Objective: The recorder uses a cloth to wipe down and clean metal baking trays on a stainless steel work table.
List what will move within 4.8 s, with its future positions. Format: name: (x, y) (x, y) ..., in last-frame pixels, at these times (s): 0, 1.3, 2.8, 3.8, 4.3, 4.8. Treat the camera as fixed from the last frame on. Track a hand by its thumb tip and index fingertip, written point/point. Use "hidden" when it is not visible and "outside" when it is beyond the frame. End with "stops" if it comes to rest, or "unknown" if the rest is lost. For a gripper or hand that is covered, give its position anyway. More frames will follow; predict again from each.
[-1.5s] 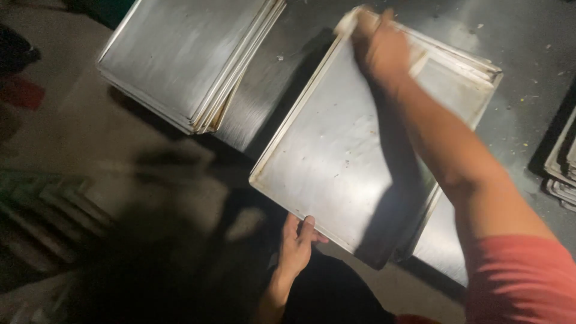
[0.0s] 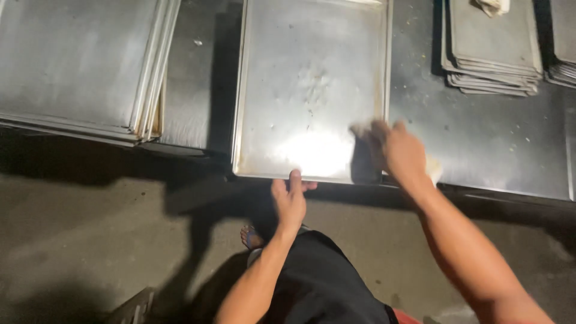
stained white cloth: (400, 153) (453, 140) (303, 144) (388, 160) (362, 167) (390, 47)
metal baking tray: (312, 86) (250, 63) (307, 153) (117, 67) (99, 68) (99, 68)
dented metal baking tray: (372, 49) (372, 49) (372, 49) (372, 49) (331, 101) (330, 106)
left hand: (294, 170)/(298, 167) (255, 149)/(260, 152) (297, 218)/(283, 199) (142, 152)/(146, 128) (304, 188)/(305, 179) (307, 188)/(307, 178)
right hand: (373, 135)/(374, 121) (445, 138)/(455, 121) (290, 146)/(271, 123) (369, 154)/(377, 133) (340, 166)/(347, 142) (367, 54)/(367, 32)

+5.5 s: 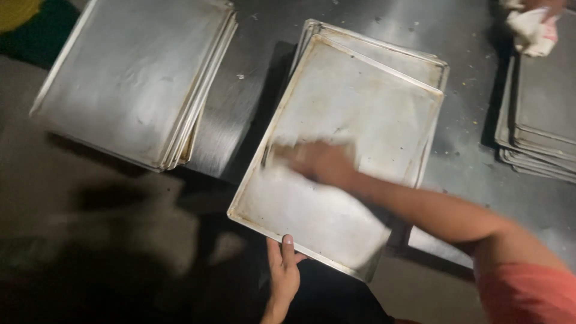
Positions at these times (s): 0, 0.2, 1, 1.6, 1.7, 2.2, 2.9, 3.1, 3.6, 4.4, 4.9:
stained white cloth: (311, 155) (339, 35) (263, 205) (375, 290) (376, 265) (430, 114) (359, 80) (298, 197) (488, 321) (382, 206) (290, 172)
dented metal baking tray: (337, 153) (328, 155) (334, 139) (314, 155) (312, 155) (350, 155) (351, 159) (349, 154) (329, 187) (338, 234) (333, 236)
left hand: (287, 238)/(281, 222) (288, 235)/(260, 222) (307, 223)/(295, 222) (285, 225)/(255, 202) (281, 227)/(253, 204) (288, 231)/(261, 208) (288, 234)/(262, 211) (285, 240)/(262, 215) (299, 259)/(329, 249) (255, 275)/(272, 248) (267, 292)/(271, 256)
right hand: (297, 161)/(281, 146) (317, 37)/(315, 18) (260, 206)/(252, 187) (350, 272)/(362, 251) (356, 247)/(371, 230) (404, 104)/(415, 87) (340, 82)/(344, 57) (282, 205)/(268, 177) (509, 315)/(525, 295) (373, 187)/(379, 164) (284, 168)/(285, 162)

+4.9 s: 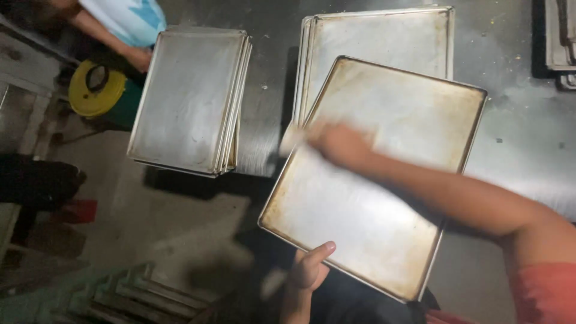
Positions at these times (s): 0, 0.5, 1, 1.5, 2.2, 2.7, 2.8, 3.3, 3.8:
stained white cloth: (324, 140) (366, 145) outside (489, 1) (505, 135) (415, 111) (393, 105) (391, 84) (380, 124)
dented metal baking tray: (373, 176) (358, 154) (343, 48) outside (193, 107) (186, 119) (176, 116) (171, 120) (171, 120)
left hand: (331, 246)/(329, 219) (317, 222)/(315, 202) (367, 102)/(364, 95) (333, 55)/(369, 16) (189, 164)/(198, 150) (169, 174)/(151, 185) (165, 175)/(150, 188) (165, 204)/(153, 204) (329, 215)/(337, 217)
right hand: (317, 136)/(318, 133) (356, 147)/(346, 126) outside outside (535, 116)/(518, 125) unknown

